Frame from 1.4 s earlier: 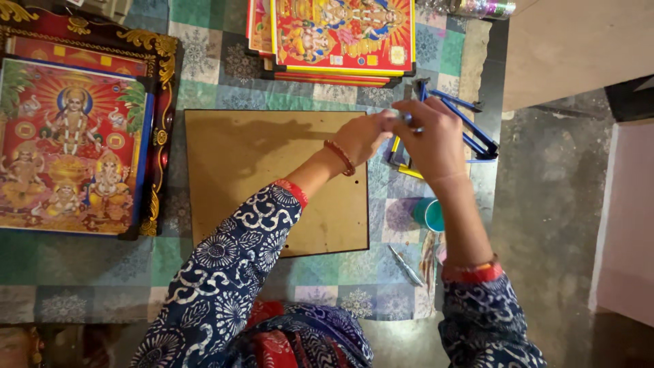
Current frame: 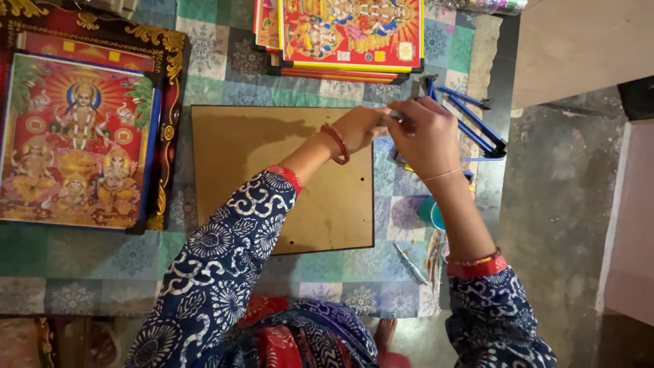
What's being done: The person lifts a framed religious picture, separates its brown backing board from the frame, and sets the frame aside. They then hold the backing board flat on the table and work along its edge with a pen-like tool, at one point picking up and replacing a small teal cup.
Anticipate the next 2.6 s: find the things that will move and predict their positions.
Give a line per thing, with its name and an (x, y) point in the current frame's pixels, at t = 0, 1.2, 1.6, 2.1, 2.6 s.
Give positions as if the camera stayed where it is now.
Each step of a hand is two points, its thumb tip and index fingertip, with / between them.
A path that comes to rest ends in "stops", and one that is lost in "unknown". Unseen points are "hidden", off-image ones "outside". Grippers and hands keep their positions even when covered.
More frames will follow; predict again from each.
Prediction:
pen-like blade tool with light blue handle: (395, 117) (392, 118) (402, 125) (395, 120) (382, 112)
left hand: (391, 131)/(397, 124) (386, 131)/(394, 122) (388, 136)/(400, 127) (379, 135)/(391, 118) (329, 150)/(321, 112)
right hand: (386, 119)/(391, 106) (381, 117)/(390, 111) (393, 111)/(405, 120) (387, 125)/(392, 114) (381, 108)/(385, 102)

